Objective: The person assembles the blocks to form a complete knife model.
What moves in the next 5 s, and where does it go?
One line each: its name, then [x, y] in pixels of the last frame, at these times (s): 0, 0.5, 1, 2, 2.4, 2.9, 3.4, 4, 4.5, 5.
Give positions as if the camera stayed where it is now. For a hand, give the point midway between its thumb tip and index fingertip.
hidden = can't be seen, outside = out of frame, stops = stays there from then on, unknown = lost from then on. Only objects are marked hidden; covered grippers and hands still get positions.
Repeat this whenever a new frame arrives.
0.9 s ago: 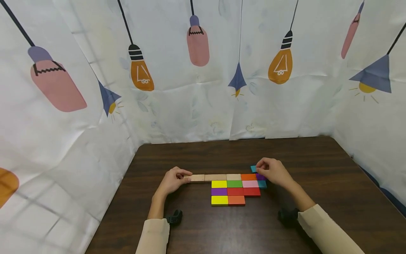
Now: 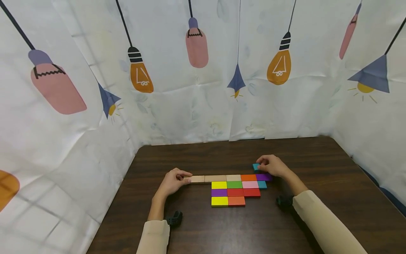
small teal square block: [257, 167] [257, 166] [258, 166] [257, 186] [252, 196] [251, 201] stops
right hand: [252, 167] [253, 168] [255, 168] [253, 189] [249, 200] [249, 205] [248, 206] stops

